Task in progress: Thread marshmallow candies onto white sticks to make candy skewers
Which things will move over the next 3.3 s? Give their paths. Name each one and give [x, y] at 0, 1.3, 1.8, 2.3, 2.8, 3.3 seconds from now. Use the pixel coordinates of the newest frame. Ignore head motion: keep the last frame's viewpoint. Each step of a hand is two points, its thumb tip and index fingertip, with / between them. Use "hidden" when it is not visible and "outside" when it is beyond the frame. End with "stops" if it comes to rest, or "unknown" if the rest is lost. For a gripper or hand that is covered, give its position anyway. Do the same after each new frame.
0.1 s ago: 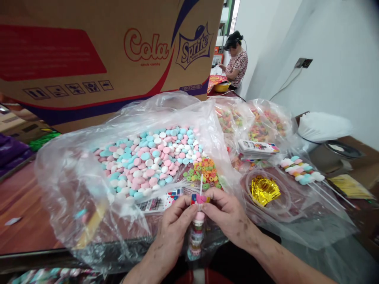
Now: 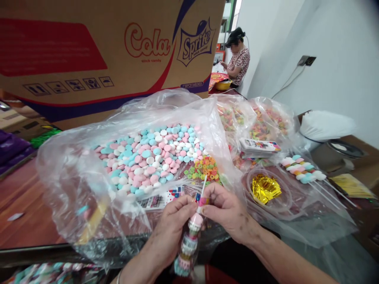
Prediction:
wrapped marshmallow skewer: [191, 241] hidden [208, 213] [209, 219] [211, 216] [234, 223]
left hand: [199, 203]/[197, 214] [214, 224]/[216, 232] [211, 211]/[208, 227] [212, 217]/[209, 227] [217, 208]/[216, 222] [240, 210]/[240, 220]
right hand: [201, 210]/[202, 202] [212, 224]/[220, 227] [265, 185]/[264, 187] [267, 189]/[260, 189] [272, 176]/[264, 177] [250, 184]/[248, 189]

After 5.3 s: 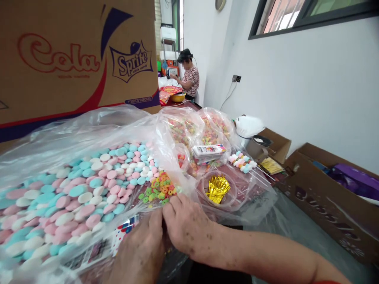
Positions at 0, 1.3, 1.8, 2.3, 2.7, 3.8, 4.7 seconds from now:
marshmallow candy skewer: hidden hidden hidden hidden hidden [225, 172] [237, 164]
printed clear candy wrapper: [101, 247] [101, 247] [103, 261] [109, 250] [135, 238] [147, 242] [148, 230]
right hand: [170, 216]/[167, 217] [142, 251]/[135, 265] [153, 244]/[148, 254] [151, 242]/[146, 244] [149, 231]/[148, 238] [159, 228]/[161, 234] [245, 168]/[243, 166]

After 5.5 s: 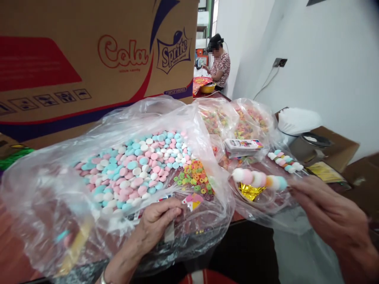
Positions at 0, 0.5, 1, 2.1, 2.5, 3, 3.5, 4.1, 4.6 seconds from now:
marshmallow candy skewer: [261, 180] [223, 198] [220, 209] [201, 238] [195, 242] [192, 242] [192, 241] [189, 242] [187, 246]
printed clear candy wrapper: [182, 207] [187, 211] [192, 218] [197, 243] [193, 245] [190, 245] [190, 245] [187, 245] [186, 249]
left hand: [180, 208]/[184, 216] [183, 213]/[187, 218] [189, 217]/[188, 229] [212, 249]/[210, 238] [205, 265]/[198, 253] [202, 280]/[196, 255] [206, 262]/[196, 247] [201, 260]/[193, 245] [204, 275]/[198, 249]
right hand: [296, 195]/[288, 186] [261, 198]/[251, 194] [250, 201]/[242, 201] [215, 227]/[219, 229] [216, 219]/[221, 223] [213, 217]/[218, 220] [210, 225]/[216, 228] [207, 229]/[215, 231] [204, 225]/[212, 227]

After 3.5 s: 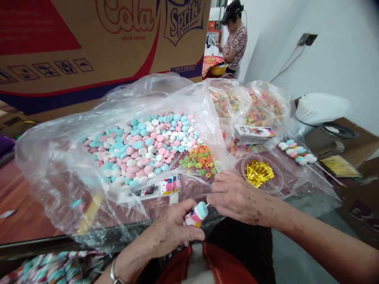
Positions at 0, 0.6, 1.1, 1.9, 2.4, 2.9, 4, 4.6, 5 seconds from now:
marshmallow candy skewer: [195, 218] [192, 218] [191, 222] [188, 224] [190, 223] [190, 229] [184, 236] [181, 221] [184, 220]
printed clear candy wrapper: [192, 221] [190, 221] [188, 224] [185, 229] [187, 226] [188, 233] [181, 240] [179, 225] [184, 223]
left hand: [207, 236]/[198, 223] [203, 235]/[195, 222] [205, 248]/[199, 225] [187, 264]/[188, 238] [198, 248]/[192, 231] [197, 271]/[193, 239] [200, 218]/[198, 223] [184, 190]/[187, 200] [183, 190]/[186, 196]
right hand: [213, 205]/[218, 209] [210, 209]/[217, 211] [208, 205]/[215, 208] [212, 204]/[219, 206] [211, 209]/[218, 213] [210, 209]/[214, 211] [199, 214]/[204, 216] [190, 204]/[187, 173] [188, 197]/[191, 201]

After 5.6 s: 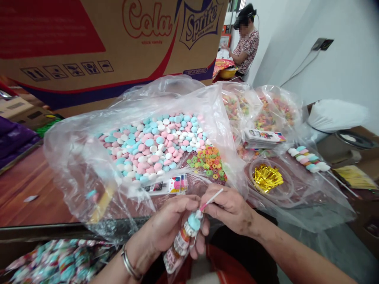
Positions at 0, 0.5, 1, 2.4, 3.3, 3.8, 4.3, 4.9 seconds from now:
marshmallow candy skewer: [186, 236] [185, 229] [203, 214] [207, 220] [202, 215] [191, 238] [189, 209] [187, 170]
printed clear candy wrapper: [184, 241] [182, 233] hidden [206, 224] [201, 218] [187, 241] [187, 210] [187, 170]
gold twist tie: hidden hidden hidden [263, 180] [210, 189] hidden hidden [183, 203]
left hand: [199, 206]/[206, 216] [204, 204]/[200, 223] [217, 217]/[213, 224] [221, 195]/[220, 209] [209, 189]/[206, 195] [214, 235]/[220, 232] [202, 193]/[213, 187] [157, 173]/[186, 186]
right hand: [206, 206]/[201, 213] [216, 194]/[209, 199] [216, 214]/[219, 218] [261, 167]/[255, 168] [218, 194]/[212, 199] [214, 233]/[215, 231] [217, 176]/[212, 184] [197, 193]/[193, 202]

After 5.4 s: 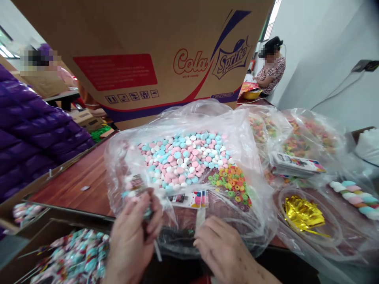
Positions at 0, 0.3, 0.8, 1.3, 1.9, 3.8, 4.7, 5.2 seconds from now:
printed clear candy wrapper: [188, 199] [188, 199] [189, 199] [190, 198] [223, 218] [225, 210] [224, 215] [228, 226]
marshmallow candy skewer: hidden hidden hidden hidden [355, 198] [356, 193] [276, 208] [270, 224]
right hand: [202, 237]/[199, 247] [233, 220]/[226, 227] [231, 227]/[224, 234] [227, 216]/[221, 218] [235, 220]/[234, 227] outside [335, 229]/[316, 216] [327, 229]/[304, 221]

